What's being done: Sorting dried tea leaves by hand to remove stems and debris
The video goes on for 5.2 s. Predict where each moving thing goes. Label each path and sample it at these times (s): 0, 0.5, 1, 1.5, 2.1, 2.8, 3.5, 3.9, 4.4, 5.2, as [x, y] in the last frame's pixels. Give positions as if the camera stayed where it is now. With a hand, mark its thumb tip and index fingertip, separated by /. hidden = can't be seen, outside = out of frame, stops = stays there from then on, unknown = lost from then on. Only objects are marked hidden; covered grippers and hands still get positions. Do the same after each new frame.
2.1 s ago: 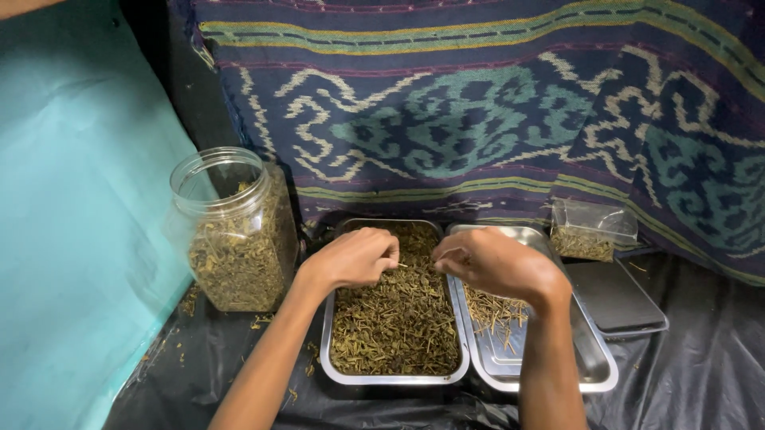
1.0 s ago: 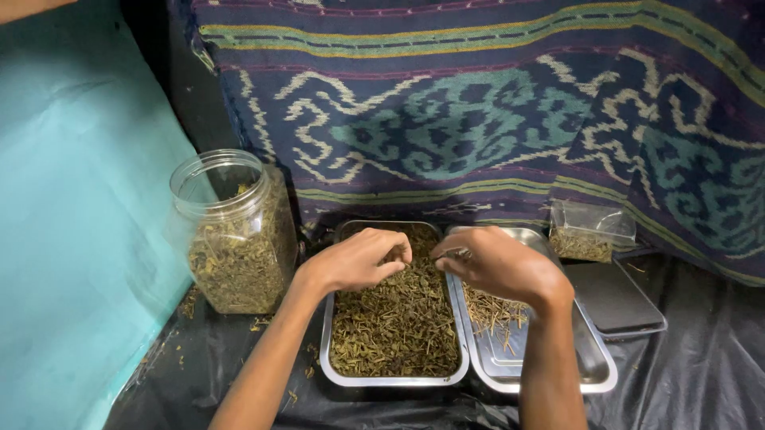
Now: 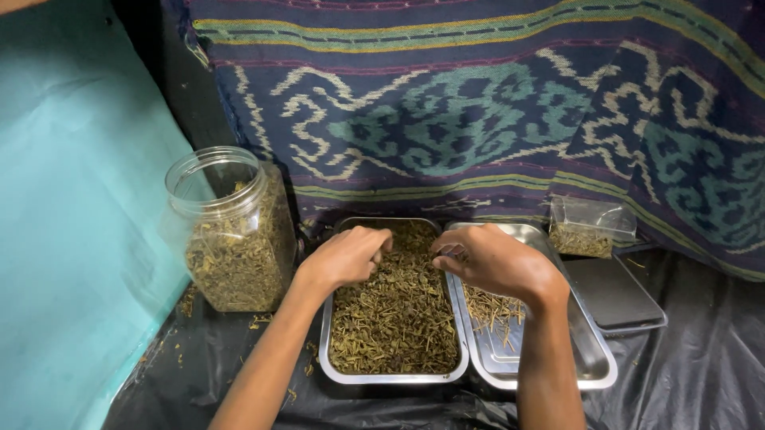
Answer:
thin pale tea stem: hidden hidden hidden [397, 262] [410, 262] [417, 266] hidden hidden hidden hidden
left hand: [370, 268]/[387, 249] [388, 321]/[382, 309] [388, 292]/[377, 300] [393, 265]/[391, 269] [410, 265]/[406, 270] [415, 266]/[408, 271] [408, 264]/[403, 270] [414, 250]/[413, 253] [400, 237]/[399, 243] [351, 294]/[351, 283]
right hand: [435, 265]/[432, 253] [437, 265]/[435, 253] [438, 263]/[434, 253] [436, 263]/[429, 251] [422, 264]/[409, 261] [425, 266]/[414, 266] [464, 253]/[452, 254] [430, 272]/[416, 264] [465, 259]/[453, 253] [471, 252]/[463, 242]

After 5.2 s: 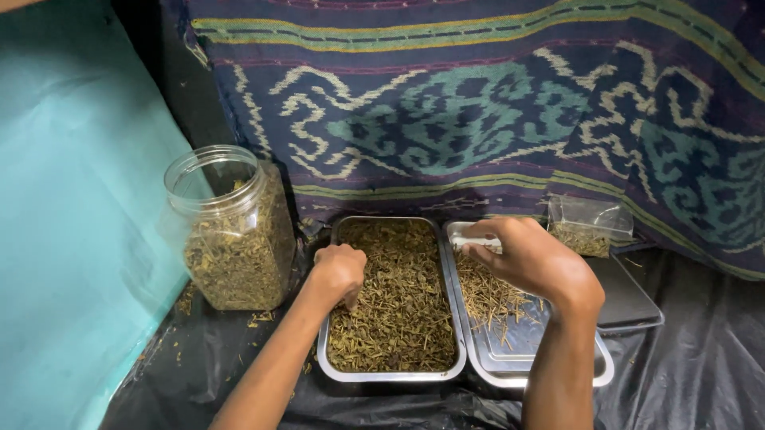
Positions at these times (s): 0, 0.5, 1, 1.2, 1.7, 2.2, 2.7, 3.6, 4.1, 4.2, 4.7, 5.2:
left hand: [351, 294]/[351, 283] [355, 305]/[359, 291] [405, 281]/[409, 263] [414, 275]/[416, 255] [410, 270]/[415, 243] [414, 265]/[419, 228] [418, 271]/[424, 225] [416, 268]/[423, 211] [417, 267]/[434, 208] [418, 268]/[432, 211] [390, 274]/[416, 245] [392, 299]/[407, 298]
right hand: [470, 252]/[462, 241] [467, 252]/[463, 241] [430, 273]/[424, 262] [419, 275]/[413, 263] [431, 267]/[425, 262] [424, 260]/[415, 254] [427, 267]/[416, 260] [489, 253]/[494, 247] [429, 265]/[418, 262] [435, 259]/[426, 256] [502, 263]/[499, 252] [479, 252]/[477, 245]

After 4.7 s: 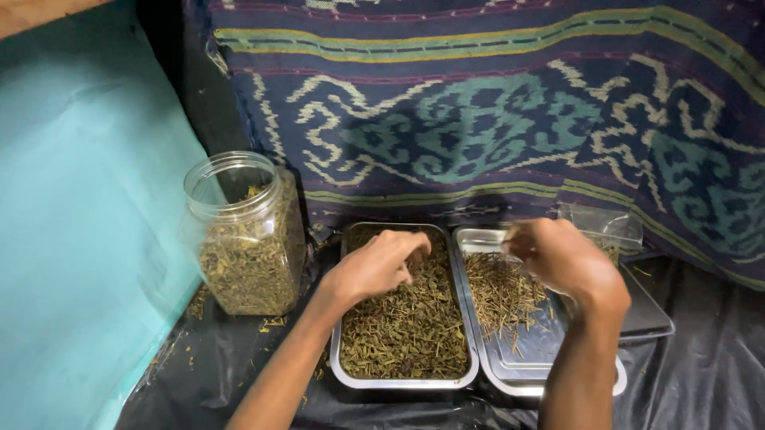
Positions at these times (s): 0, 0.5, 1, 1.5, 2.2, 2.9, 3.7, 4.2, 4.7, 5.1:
thin pale tea stem: hidden hidden hidden hidden hidden [426, 287] [444, 260] hidden hidden hidden
left hand: [403, 278]/[428, 249] [403, 304]/[417, 303] [405, 289]/[407, 286] [410, 272]/[410, 271] [409, 335]/[414, 335] [416, 288]/[421, 288] [417, 270]/[426, 250] [416, 271]/[424, 268] [429, 266]/[435, 239] [427, 249]/[427, 216]
right hand: [515, 269]/[511, 258] [493, 257]/[490, 251] [476, 265]/[466, 261] [427, 277]/[418, 278] [493, 252]/[491, 234] [452, 274]/[443, 267] [465, 280]/[456, 279] [489, 263]/[479, 256] [445, 274]/[428, 264] [447, 264]/[438, 250]

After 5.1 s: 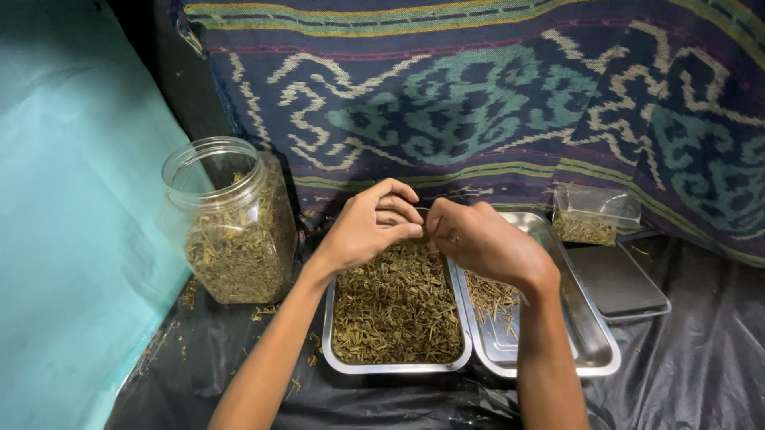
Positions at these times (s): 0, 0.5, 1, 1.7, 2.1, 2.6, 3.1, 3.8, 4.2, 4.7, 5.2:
clump of dried tea leaves: hidden hidden hidden hidden [402, 274] [396, 247] [403, 224] [406, 227] [412, 236] [411, 242] [414, 248]
left hand: [418, 234]/[417, 200] [414, 218]/[408, 190] [425, 220]/[417, 193] [395, 302]/[415, 274] [394, 305]/[407, 272] [406, 265]/[411, 246] [409, 237]/[409, 213] [416, 241]/[416, 216] [420, 248]/[420, 225] [426, 256]/[418, 232] [432, 263]/[425, 240]
right hand: [438, 249]/[429, 235] [508, 243]/[495, 228] [434, 255]/[406, 246] [451, 248]/[445, 247] [450, 248]/[444, 246] [449, 250]/[443, 243] [446, 255]/[428, 251] [450, 242]/[443, 249] [464, 235]/[454, 237] [462, 228]/[450, 225] [441, 244]/[432, 246]

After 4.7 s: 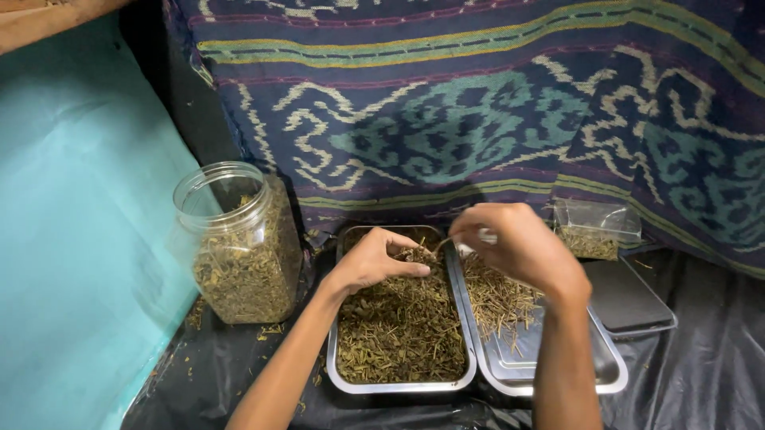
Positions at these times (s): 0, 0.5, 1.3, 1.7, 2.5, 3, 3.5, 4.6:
clump of dried tea leaves: [415, 258] [418, 264] [402, 234] [399, 229] [411, 240] [412, 239] [415, 241] [410, 230]
left hand: [430, 271]/[421, 248] [436, 278]/[429, 255] [414, 241]/[408, 222] [408, 233]/[403, 214] [422, 249]/[420, 227] [420, 246]/[418, 226] [425, 250]/[424, 229] [425, 234]/[420, 218]
right hand: [463, 243]/[452, 241] [444, 259]/[435, 261] [432, 282]/[421, 276] [423, 288]/[411, 286] [443, 258]/[436, 256] [469, 263]/[464, 265] [437, 265]/[432, 264] [476, 265]/[470, 268]

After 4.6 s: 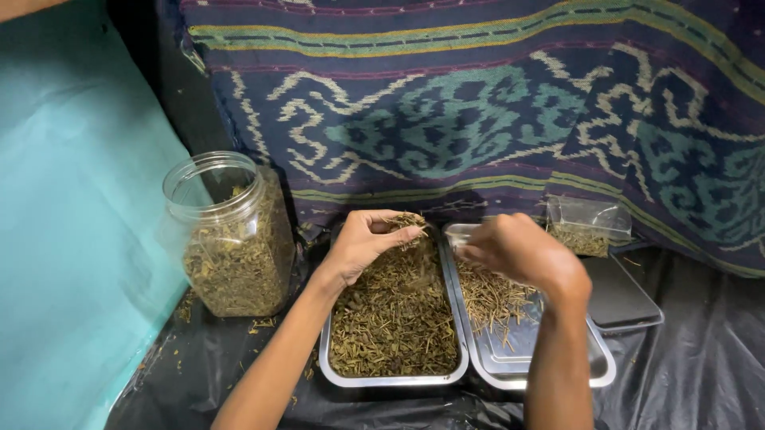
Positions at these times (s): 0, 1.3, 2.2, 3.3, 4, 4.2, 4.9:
clump of dried tea leaves: [406, 223] [410, 238] [412, 240] [417, 246] [407, 252] [408, 250] [412, 230]
left hand: [422, 228]/[416, 212] [436, 243]/[430, 225] [436, 249]/[431, 233] [435, 250]/[433, 232] [430, 268]/[428, 259] [439, 266]/[436, 250] [420, 225]/[416, 213]
right hand: [472, 259]/[466, 263] [431, 247]/[423, 241] [427, 234]/[427, 239] [467, 231]/[455, 234] [416, 260]/[415, 260] [416, 249]/[414, 255] [439, 268]/[419, 261]

